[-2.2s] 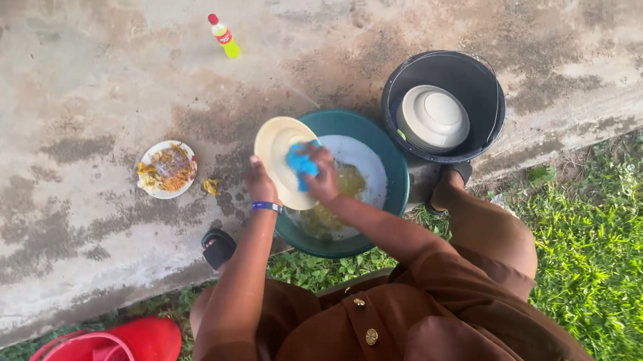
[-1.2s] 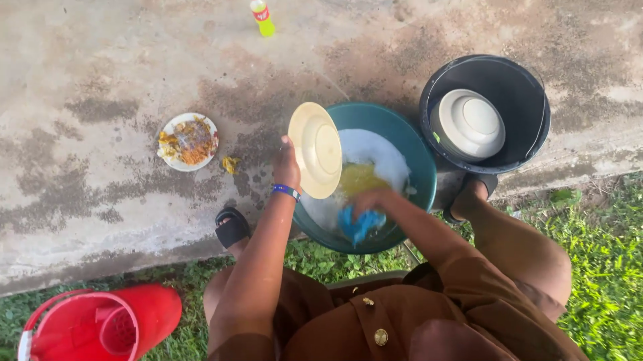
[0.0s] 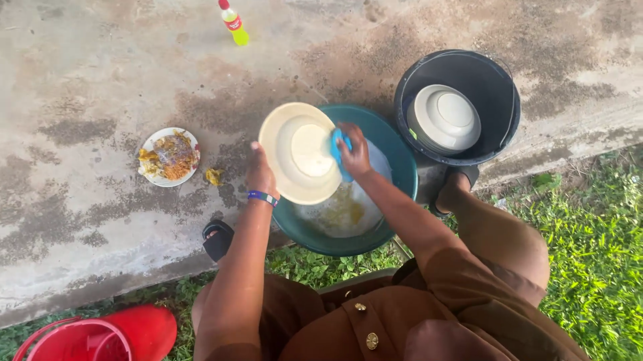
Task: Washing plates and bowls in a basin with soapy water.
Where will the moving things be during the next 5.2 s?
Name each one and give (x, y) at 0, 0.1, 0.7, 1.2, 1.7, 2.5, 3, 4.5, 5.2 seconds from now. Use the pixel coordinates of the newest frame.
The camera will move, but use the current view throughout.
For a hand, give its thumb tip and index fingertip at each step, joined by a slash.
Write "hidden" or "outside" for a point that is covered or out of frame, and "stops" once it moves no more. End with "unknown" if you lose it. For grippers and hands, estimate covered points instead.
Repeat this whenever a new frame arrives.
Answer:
blue sponge cloth: (340, 150) (334, 136) (342, 209) (342, 209) (342, 209) (342, 209) (357, 212) (322, 182) (343, 187)
cream bowl: (301, 152) (312, 168) (324, 159) (439, 108) (452, 123) stops
cream plate with red-orange rim pattern: hidden hidden hidden hidden hidden (343, 204) (353, 215) (337, 201) (325, 173)
left hand: (253, 144)/(265, 144) (276, 151)/(278, 158) (283, 147)/(288, 148) (303, 171)/(301, 168) (320, 204)/(308, 204) (330, 204)/(323, 206) (337, 203)/(333, 202) (319, 206)/(319, 192) (317, 202)/(311, 180)
right hand: (334, 143)/(337, 131) (330, 133)/(332, 121) (360, 146)/(346, 147) (450, 128)/(439, 121) (353, 195)/(373, 181) (345, 201)/(369, 186) (353, 197)/(365, 200) (311, 179)/(316, 176) (319, 183)/(330, 157)

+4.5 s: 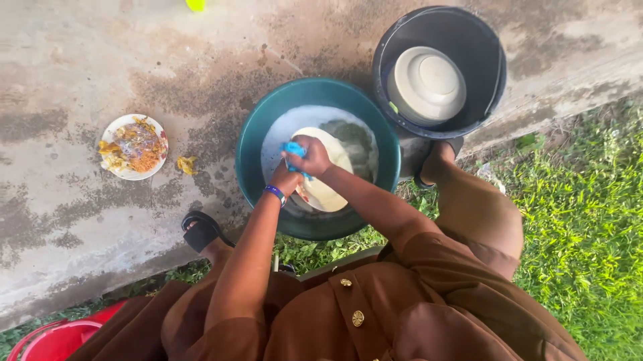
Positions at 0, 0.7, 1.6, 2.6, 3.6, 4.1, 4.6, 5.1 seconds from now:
blue sponge cloth: (294, 153) (305, 156) (330, 157) hidden (230, 176) (289, 115) (323, 139) (344, 171)
cream plate with red-orange rim pattern: (320, 169) (308, 177) (316, 175) (267, 165) (261, 159) (276, 160) (273, 142) (406, 36)
left hand: (302, 176)/(301, 161) (294, 173)/(286, 151) (288, 168)/(286, 155) (266, 147)/(255, 143) (243, 126)/(261, 131) (237, 129)/(252, 130) (252, 126)/(263, 130) (269, 125)/(266, 121)
right hand: (290, 148)/(295, 145) (294, 153)/(303, 124) (318, 151)/(320, 131) (336, 202)/(330, 189) (251, 151)/(246, 136) (292, 102)/(292, 88) (318, 123)/(321, 113) (432, 67)/(424, 60)

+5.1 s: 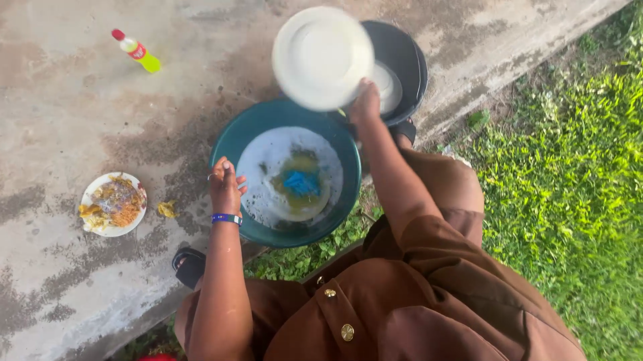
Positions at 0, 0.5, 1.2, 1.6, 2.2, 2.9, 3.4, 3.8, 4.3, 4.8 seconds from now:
blue sponge cloth: (300, 183) (300, 183) (316, 210) (300, 214) (305, 181) (251, 187) (266, 189) (284, 196) (268, 159) (248, 156)
cream plate with red-orange rim pattern: (323, 58) (371, 79) stops
cream plate with red-orange rim pattern: hidden hidden (310, 213) (297, 200) (261, 177) (242, 166) (254, 164) (273, 165) (279, 153) (278, 151)
left hand: (223, 162)/(222, 159) (275, 202)/(259, 205) (290, 225)/(283, 230) (282, 197)/(276, 198) (243, 183)/(236, 185) (211, 185)/(211, 177) (230, 172)/(230, 170) (249, 165)/(247, 154) (251, 161)/(251, 158) (264, 175)/(251, 141)
right hand: (363, 79)/(355, 75) (337, 119)/(336, 119) (323, 198)/(327, 198) (301, 225)/(292, 208) (294, 184)/(288, 177) (257, 201)/(248, 187) (262, 197)/(258, 177) (272, 204)/(272, 184) (263, 147)/(259, 134) (245, 129)/(241, 122)

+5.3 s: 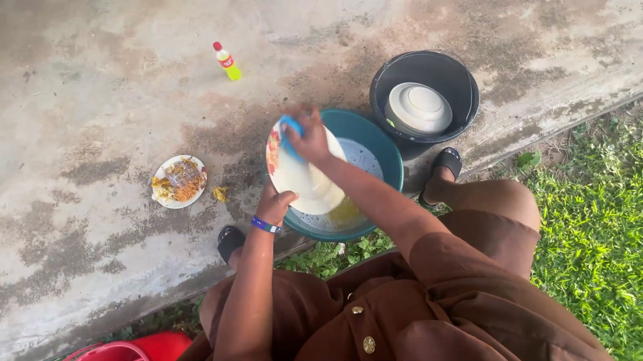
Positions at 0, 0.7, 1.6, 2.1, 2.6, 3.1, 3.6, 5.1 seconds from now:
blue sponge cloth: (290, 134) (329, 162) (312, 177) (288, 195) (317, 147) (364, 183) (312, 215) (264, 164)
cream plate with red-orange rim pattern: (305, 166) (309, 136) (276, 158) (270, 140) (254, 111) (267, 129) (225, 175) (251, 177)
left hand: (294, 196)/(282, 159) (289, 197)/(287, 180) (275, 191)/(271, 194) (264, 186)/(259, 181) (287, 185)/(266, 161) (287, 183)/(280, 182) (251, 182)/(256, 186) (267, 180)/(280, 191)
right hand: (284, 132)/(283, 119) (324, 148)/(328, 144) (319, 176)/(313, 172) (286, 206)/(280, 197) (308, 151)/(312, 144) (355, 207)/(354, 192) (312, 213)/(307, 211) (268, 173)/(264, 161)

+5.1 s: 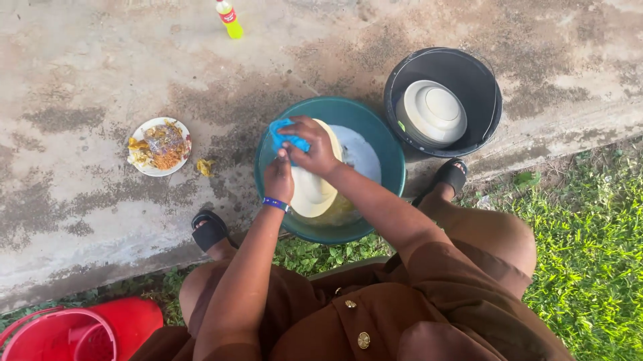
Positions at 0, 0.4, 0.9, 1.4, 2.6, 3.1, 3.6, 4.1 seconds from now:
blue sponge cloth: (287, 136) (364, 186) (364, 186) (364, 186) (361, 230) (358, 221) (365, 205) (358, 193)
cream plate with red-orange rim pattern: (313, 168) (325, 143) (445, 86) (449, 131) stops
cream plate with pink flower: hidden hidden hidden hidden (340, 218) (339, 232) (333, 223) (324, 206)
left hand: (283, 152)/(293, 165) (298, 150)/(295, 150) (313, 158)/(306, 151) (309, 196)/(293, 198) (308, 213)/(308, 210) (313, 215)/(307, 218) (320, 220)/(309, 215) (312, 202)/(310, 188)
right hand: (288, 146)/(286, 132) (358, 141)/(352, 144) (423, 123)/(420, 116) (341, 163)/(353, 154) (351, 214)/(357, 205) (347, 220)/(357, 227) (344, 216)/(364, 207) (347, 216)/(344, 202)

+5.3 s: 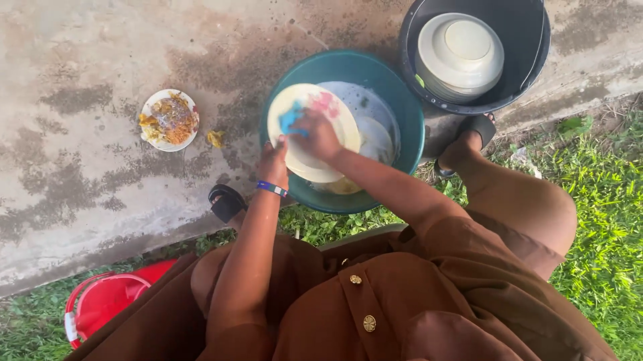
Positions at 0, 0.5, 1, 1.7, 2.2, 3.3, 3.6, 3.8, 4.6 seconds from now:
blue sponge cloth: (293, 120) (295, 136) (385, 142) (321, 149) (357, 136) (290, 103) (303, 73) (336, 90) (347, 133)
cream plate with pink flower: (313, 132) (324, 145) (305, 110) (294, 105) (321, 126) (303, 124) (314, 130) (294, 109) (366, 41)
left hand: (277, 137)/(279, 135) (309, 160)/(303, 140) (297, 143)/(286, 129) (271, 123)/(266, 122) (319, 151)/(285, 106) (273, 118)/(281, 116) (291, 119)/(295, 123) (263, 112)/(273, 114) (287, 98)/(287, 94)
right hand: (298, 138)/(297, 130) (297, 134)/(293, 119) (373, 162)/(369, 143) (319, 153)/(323, 142) (344, 123)/(342, 125) (298, 111)/(298, 107) (306, 88)/(311, 78) (334, 95)/(335, 93) (421, 52)/(410, 46)

